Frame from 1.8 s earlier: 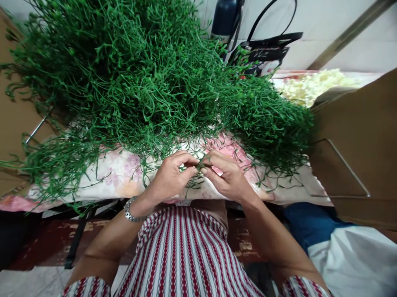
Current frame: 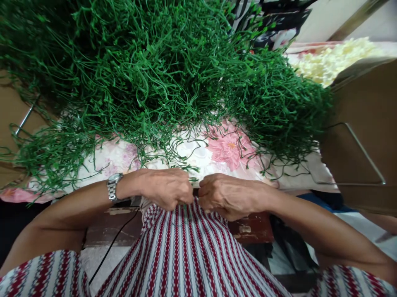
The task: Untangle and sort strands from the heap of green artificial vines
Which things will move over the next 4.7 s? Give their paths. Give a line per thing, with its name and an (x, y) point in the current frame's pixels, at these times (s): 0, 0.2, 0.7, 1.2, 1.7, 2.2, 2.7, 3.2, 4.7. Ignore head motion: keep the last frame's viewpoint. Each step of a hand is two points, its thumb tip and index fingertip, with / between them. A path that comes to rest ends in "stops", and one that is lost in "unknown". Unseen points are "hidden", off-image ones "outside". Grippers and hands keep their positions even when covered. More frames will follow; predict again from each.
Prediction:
green artificial vine sprig: (192, 196) (189, 171) (194, 166) (195, 169) (197, 175) (198, 192) (196, 214) (181, 160) (185, 151)
small bunch of green vine strands: hidden hidden hidden hidden hidden hidden hidden (230, 155) (237, 150)
left hand: (174, 192)/(171, 197) (186, 168)/(183, 175) (196, 160)/(194, 160) (193, 167)/(192, 169) (187, 171)/(192, 177) (187, 182)/(185, 190) (173, 197)/(173, 207) (188, 148)/(183, 149) (189, 133)/(188, 137)
right hand: (209, 206)/(216, 210) (214, 174)/(218, 181) (195, 165)/(194, 159) (196, 167)/(196, 168) (196, 176)/(200, 182) (203, 184)/(204, 188) (213, 201)/(216, 206) (219, 153)/(214, 158) (229, 147)/(228, 151)

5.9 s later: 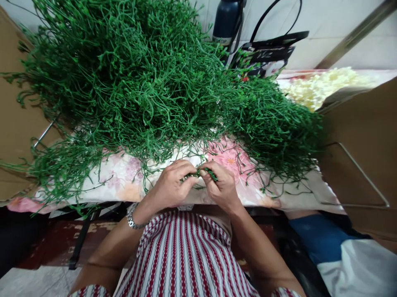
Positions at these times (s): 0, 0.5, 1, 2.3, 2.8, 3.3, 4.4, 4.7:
green artificial vine sprig: (195, 174) (195, 175) (194, 177) (193, 189) (192, 208) (171, 208) (191, 178) (191, 178)
small bunch of green vine strands: (212, 175) (247, 177) (215, 177) (210, 189) (208, 209) (261, 215) (207, 183) (207, 179)
left hand: (194, 176)/(198, 176) (185, 173)/(192, 173) (190, 176)/(198, 174) (197, 193)/(189, 193) (188, 203)/(174, 209) (177, 204)/(162, 210) (197, 173)/(191, 173) (195, 175)/(194, 177)
right hand: (203, 171)/(200, 172) (231, 173)/(226, 177) (205, 175)/(201, 178) (202, 189)/(199, 191) (203, 204)/(207, 209) (233, 210)/(236, 220) (192, 183)/(202, 192) (193, 183)/(196, 187)

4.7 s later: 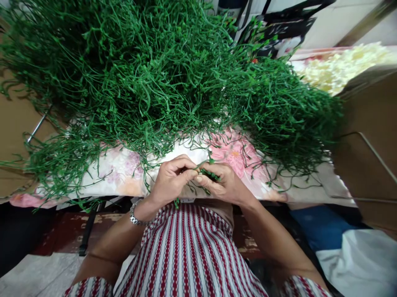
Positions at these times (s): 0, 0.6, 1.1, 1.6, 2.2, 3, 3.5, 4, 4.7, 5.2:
green artificial vine sprig: (194, 173) (194, 176) (198, 179) (191, 180) (192, 178) (192, 175) (198, 173) (196, 175) (199, 175) (196, 187)
small bunch of green vine strands: (211, 175) (215, 180) (219, 180) (212, 182) (213, 178) (262, 159) (213, 186) (247, 176) (212, 177) (217, 186)
left hand: (198, 171)/(196, 173) (202, 181)/(198, 177) (202, 180)/(192, 188) (203, 179)/(190, 186) (194, 168)/(187, 182) (194, 163)/(182, 176) (204, 169)/(190, 180) (199, 154)/(192, 167) (205, 161)/(199, 171) (204, 159)/(197, 168)
right hand: (195, 179)/(199, 182) (199, 182)/(201, 185) (203, 185)/(204, 187) (196, 188)/(202, 191) (200, 177)/(202, 184) (243, 150)/(236, 155) (199, 182)/(206, 188) (233, 171)/(229, 179) (202, 176)/(201, 169) (201, 180)/(198, 185)

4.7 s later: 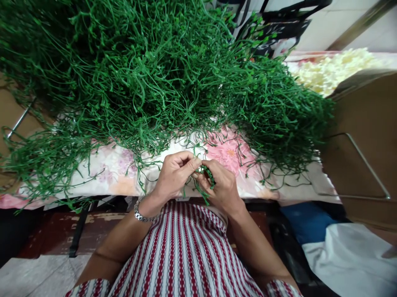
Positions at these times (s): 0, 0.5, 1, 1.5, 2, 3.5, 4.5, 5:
green artificial vine sprig: (196, 173) (193, 185) (196, 190) (196, 195) (196, 197) (188, 186) (207, 169) (206, 179)
small bunch of green vine strands: (209, 175) (214, 184) (214, 188) (219, 190) (223, 193) (237, 204) (217, 181) (225, 179)
left hand: (202, 159)/(196, 169) (201, 157)/(194, 166) (206, 162)/(195, 171) (211, 166)/(198, 175) (210, 167)/(195, 177) (199, 157)/(187, 168) (215, 160)/(210, 170) (203, 177)/(206, 178)
right hand: (198, 174)/(198, 167) (198, 179)/(195, 183) (200, 187)/(196, 190) (207, 193)/(211, 201) (212, 199)/(218, 203) (222, 197)/(224, 205) (205, 182)/(205, 182) (207, 179)/(213, 184)

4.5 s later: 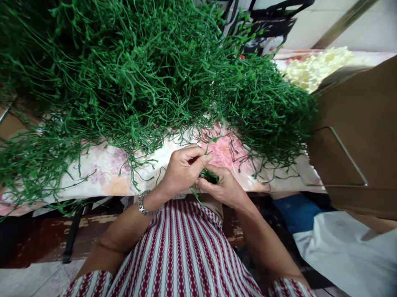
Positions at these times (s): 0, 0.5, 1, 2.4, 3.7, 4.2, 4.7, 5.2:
green artificial vine sprig: (201, 165) (200, 174) (200, 173) (201, 163) (193, 152) (200, 155) (198, 152) (157, 129)
small bunch of green vine strands: (210, 177) (218, 174) (214, 178) (226, 163) (228, 175) (208, 170) (210, 174) outside
left hand: (208, 155)/(203, 165) (197, 173)/(200, 174) (198, 178)/(198, 177) (201, 163)/(196, 170) (195, 151)/(185, 158) (205, 155)/(201, 164) (208, 144)/(197, 151) (159, 135)/(156, 134)
right hand: (199, 178)/(200, 178) (200, 175)/(207, 179) (203, 179)/(207, 183) (214, 161)/(211, 165) (210, 181)/(210, 186) (194, 172)/(198, 174) (196, 176)/(203, 185) (362, 72)/(352, 73)

